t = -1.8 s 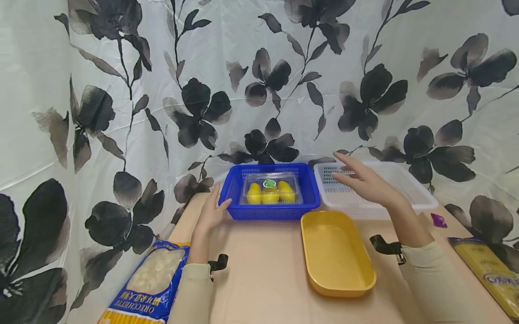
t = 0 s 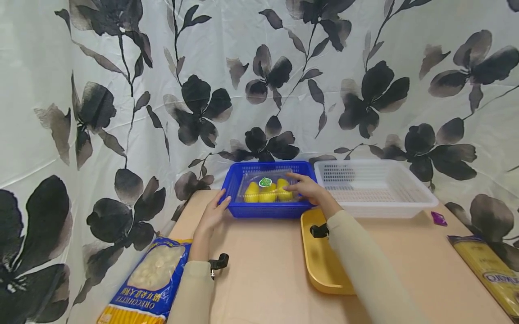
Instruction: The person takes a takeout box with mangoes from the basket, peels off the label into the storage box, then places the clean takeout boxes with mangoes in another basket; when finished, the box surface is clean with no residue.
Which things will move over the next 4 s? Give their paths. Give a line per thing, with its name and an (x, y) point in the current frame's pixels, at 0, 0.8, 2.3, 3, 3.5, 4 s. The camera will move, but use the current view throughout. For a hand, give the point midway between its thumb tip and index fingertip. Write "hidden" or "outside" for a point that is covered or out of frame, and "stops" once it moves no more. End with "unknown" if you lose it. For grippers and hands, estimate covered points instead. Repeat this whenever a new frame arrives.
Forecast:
clear plastic takeout box of mangoes: (268, 189) (270, 183) (275, 194) (270, 214) (268, 224) (263, 232)
round green and white label sticker: (265, 182) (269, 175) (275, 182) (269, 202) (265, 212) (259, 220)
right hand: (283, 181) (287, 175) (303, 185) (299, 203) (295, 212) (288, 219)

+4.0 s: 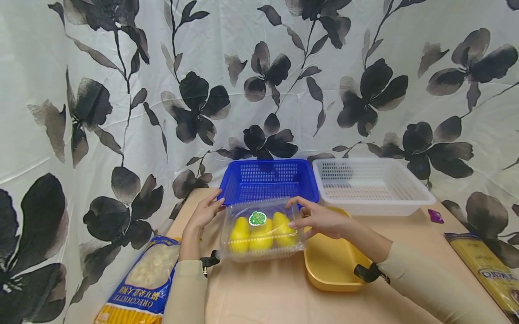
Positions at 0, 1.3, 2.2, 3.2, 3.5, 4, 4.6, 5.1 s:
left hand: (219, 194) (219, 195) (220, 195) (215, 194) (223, 209) (230, 220) stops
right hand: (286, 217) (280, 225) (278, 225) (279, 225) (274, 211) (261, 209) (252, 220) (253, 225)

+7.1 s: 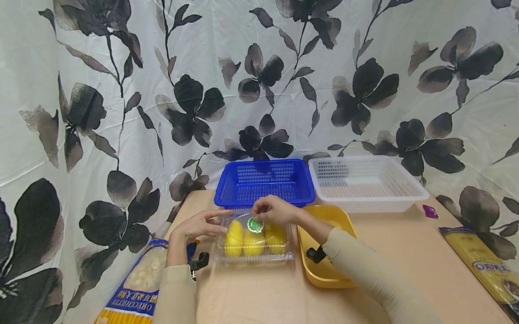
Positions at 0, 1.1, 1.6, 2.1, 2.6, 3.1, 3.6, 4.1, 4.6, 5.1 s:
round green and white label sticker: (255, 225) (327, 217) (333, 218) (327, 236) (328, 243) (328, 247) stops
right hand: (252, 220) (327, 212) (334, 213) (327, 229) (327, 237) (326, 242) stops

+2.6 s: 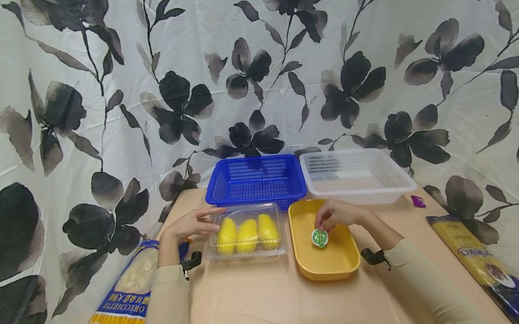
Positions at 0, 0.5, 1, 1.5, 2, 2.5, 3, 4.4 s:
right hand: (318, 232) (318, 237) (316, 238) (316, 237) (317, 238) (317, 239) (318, 240) (391, 163)

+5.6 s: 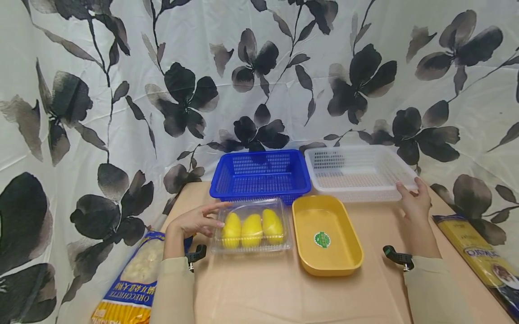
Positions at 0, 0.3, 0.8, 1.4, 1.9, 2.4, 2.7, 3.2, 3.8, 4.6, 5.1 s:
clear plastic takeout box of mangoes: (252, 227) (251, 229) (249, 231) (265, 205) (299, 169) (326, 151) (336, 148) (343, 147) (349, 158) (353, 170) (351, 171)
left hand: (224, 216) (224, 217) (221, 218) (231, 197) (263, 166) (294, 149) (305, 148) (315, 147) (326, 153) (337, 167) (333, 164)

